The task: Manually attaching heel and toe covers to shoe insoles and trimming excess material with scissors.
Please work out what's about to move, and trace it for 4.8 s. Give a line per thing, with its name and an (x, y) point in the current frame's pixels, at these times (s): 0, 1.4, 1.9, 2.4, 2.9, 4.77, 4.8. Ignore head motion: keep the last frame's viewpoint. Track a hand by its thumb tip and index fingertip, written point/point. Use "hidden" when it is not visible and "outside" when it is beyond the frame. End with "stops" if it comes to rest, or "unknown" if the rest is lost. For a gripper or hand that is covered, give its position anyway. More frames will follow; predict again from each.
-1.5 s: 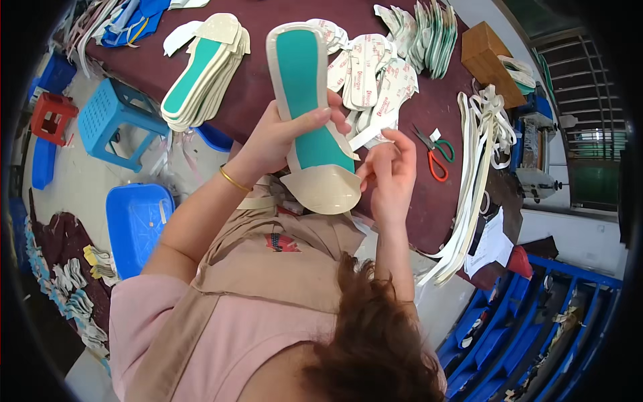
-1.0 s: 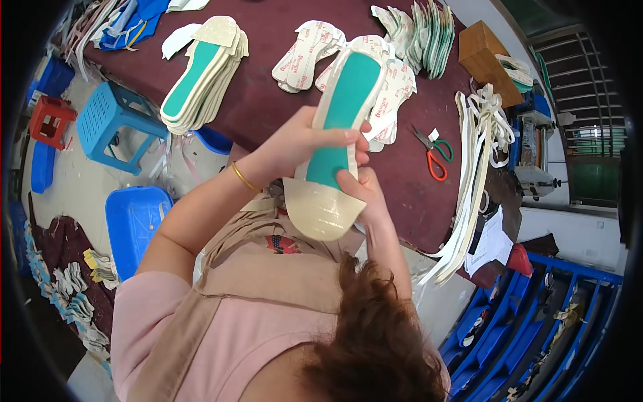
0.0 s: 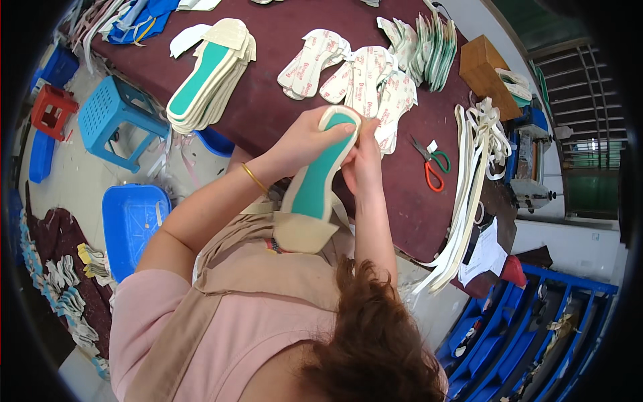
green insole with cream toe cover: (316, 179) (271, 66) (183, 70) (183, 70) (209, 63) (216, 43) (216, 43)
cream binding strip: (340, 209) (355, 153) (303, 178) (316, 170) (312, 176) stops
left hand: (349, 121)/(357, 125) (271, 83)/(282, 89) (308, 155)/(310, 175) (271, 83)/(264, 70) (221, 83)/(204, 53) (324, 63)/(301, 53) (326, 67)/(303, 56)
right hand: (371, 118)/(344, 117) (297, 176)/(312, 151) (290, 186)/(290, 190) (346, 139)/(344, 137) (327, 151)/(332, 152) stops

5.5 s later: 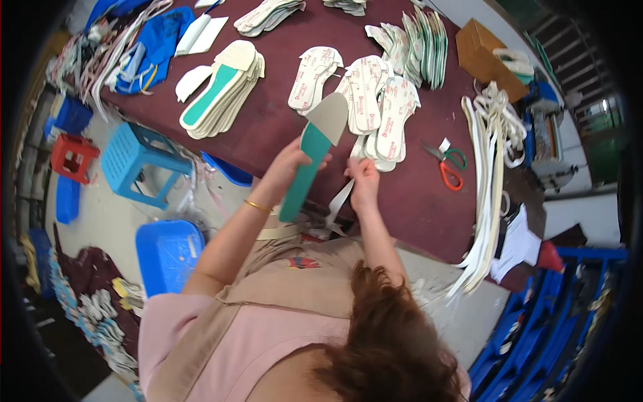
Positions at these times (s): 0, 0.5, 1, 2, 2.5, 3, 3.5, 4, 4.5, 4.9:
green insole with cream toe cover: (313, 153) (323, 171) (320, 163) (353, 144) (383, 114) (413, 189) (382, 172) (401, 182) (409, 163) (399, 159)
cream binding strip: (340, 199) (355, 215) (338, 210) (371, 208) (354, 177) (431, 192) (404, 181) (360, 142) (366, 167) (347, 199)
left hand: (311, 157)/(320, 137) (324, 149)/(328, 146) (310, 139)/(312, 133) (339, 131)/(345, 128) (341, 98)/(357, 101) (403, 204)/(407, 172) (361, 182)/(354, 168) (368, 113)/(372, 123) (317, 95)/(374, 120) (318, 87)/(377, 128)
right hand: (356, 158)/(359, 170) (343, 163)/(342, 153) (353, 156)/(342, 155) (363, 129)/(353, 142) (361, 178)/(361, 182) (434, 198)/(436, 187) (427, 188)/(433, 185) (367, 156)/(364, 159) (374, 150)/(366, 157) (350, 180)/(345, 189)

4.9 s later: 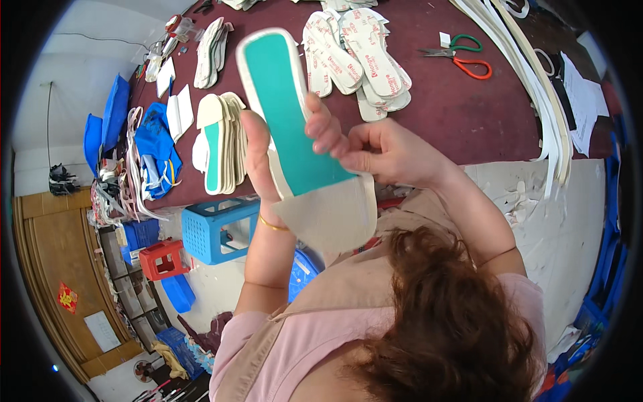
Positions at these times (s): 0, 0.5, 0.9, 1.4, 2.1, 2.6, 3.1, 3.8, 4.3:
green insole with cream toe cover: (299, 146) (295, 148) (302, 133) (314, 141) (306, 138) (330, 171) (351, 119) (325, 110) (191, 123)
scissors with red and green handles: (456, 55) (453, 61) (394, 179) (425, 71) (438, 60) stops
cream binding strip: (362, 173) (374, 149) (386, 149) (451, 118) stops
left hand: (239, 114)/(316, 99) (273, 140)/(293, 125) (290, 120)/(312, 108) (275, 123)/(298, 107) (299, 117)/(305, 100) (284, 95)/(323, 96) (329, 153)/(351, 141) (310, 152)/(334, 143) (209, 159)/(190, 144)
right hand: (340, 161)/(350, 166) (473, 66)/(467, 52) (384, 200)/(367, 184) (410, 86)/(424, 73) (346, 143)/(359, 160) (352, 190)/(369, 203) (385, 79)/(357, 91) (333, 141)/(322, 134) (420, 125)/(428, 110)

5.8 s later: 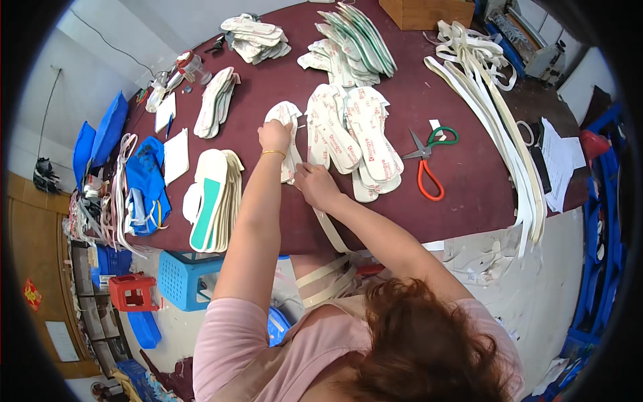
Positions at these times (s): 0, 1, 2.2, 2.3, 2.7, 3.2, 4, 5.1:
green insole with cream toe cover: (286, 139) (273, 210) (303, 238) (300, 235) (306, 199) (269, 197) (297, 261) (308, 244)
cream binding strip: (327, 223) (329, 219) (364, 258) (333, 222) (371, 247) (339, 239) (382, 205) (323, 221)
left hand: (289, 122)/(276, 127) (257, 186)/(266, 176) (308, 212)/(304, 203) (303, 207)/(300, 199) (313, 197)/(321, 190) (267, 186)/(291, 180) (322, 246)/(309, 236) (261, 209)/(318, 191)
right hand: (297, 182)/(298, 173) (321, 161)/(316, 166) (322, 211)/(328, 211) (325, 215)/(328, 219) (320, 170)/(321, 176) (336, 234)/(342, 232) (374, 202)/(378, 194) (318, 214)/(320, 217)

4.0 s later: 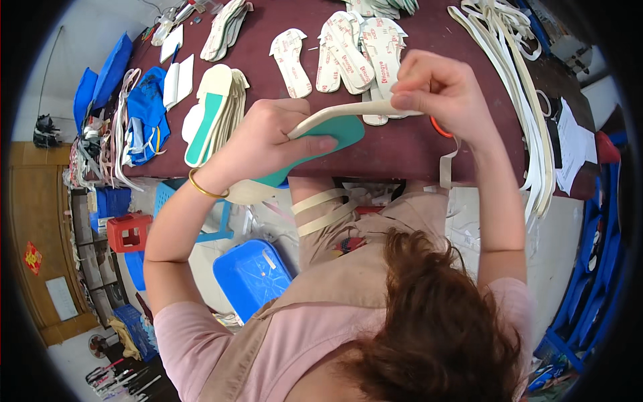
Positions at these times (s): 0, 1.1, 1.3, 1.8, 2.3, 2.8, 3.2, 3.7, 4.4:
green insole with cream toe cover: (301, 149) (313, 138) (298, 140) (300, 136) (278, 127) (286, 137) (291, 131) (305, 120) (318, 110)
scissors with red and green handles: (440, 126) (440, 126) (440, 126) (440, 126) (439, 130) (400, 161) (467, 76) stops
cream binding strip: (402, 106) (334, 117) (396, 185) (384, 117) (352, 111) (361, 118) stops
left hand: (329, 152)/(316, 141) (267, 101)/(331, 94) (241, 117)/(316, 110) (266, 104)/(299, 105) (271, 114)/(279, 111) (275, 114)/(289, 111) (285, 119)/(288, 90) (307, 102)/(316, 89) (320, 143)/(318, 131)
right hand: (392, 105)/(397, 97) (329, 114)/(330, 122) (349, 139)/(353, 147) (413, 103)/(421, 87) (435, 137)/(434, 125) (395, 140)/(376, 151) (374, 139)/(380, 116) (352, 143)/(362, 155) (381, 99)/(365, 149)

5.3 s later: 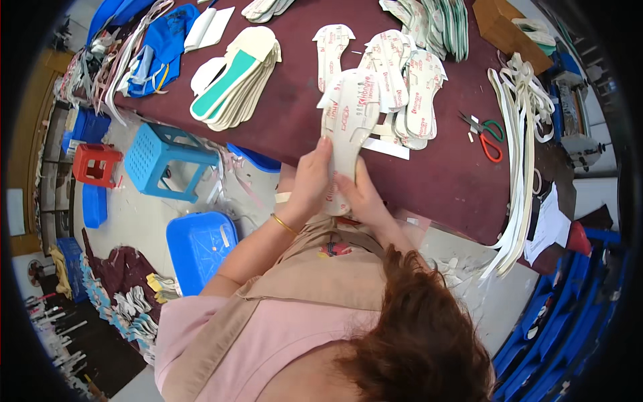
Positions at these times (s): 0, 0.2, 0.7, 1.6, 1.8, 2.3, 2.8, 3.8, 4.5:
green insole with cream toe cover: (347, 136) (244, 42) (233, 76) stops
cream binding strip: (384, 147) (384, 147) (372, 133) (286, 173) (351, 163) (535, 300) hidden hidden hidden
long cream binding strip: (283, 198) (283, 198) (283, 198) (275, 224) (387, 195) (365, 216) (345, 185) (340, 199) (360, 206)
left hand: (322, 138)/(343, 147) (237, 68)/(240, 63) (297, 156)/(294, 146) (300, 180)/(301, 178) (267, 172)/(278, 170) (193, 115)/(202, 114) (253, 116)/(269, 108) (343, 148)/(346, 121) (355, 156)/(366, 137)
right hand: (339, 173)/(342, 145) (331, 189)/(330, 176) (359, 138)/(366, 138) (295, 187)/(292, 157) (460, 160)/(463, 156) (540, 308)/(541, 314) (408, 233)/(410, 227) (358, 136)/(356, 127) (372, 145)/(371, 150)

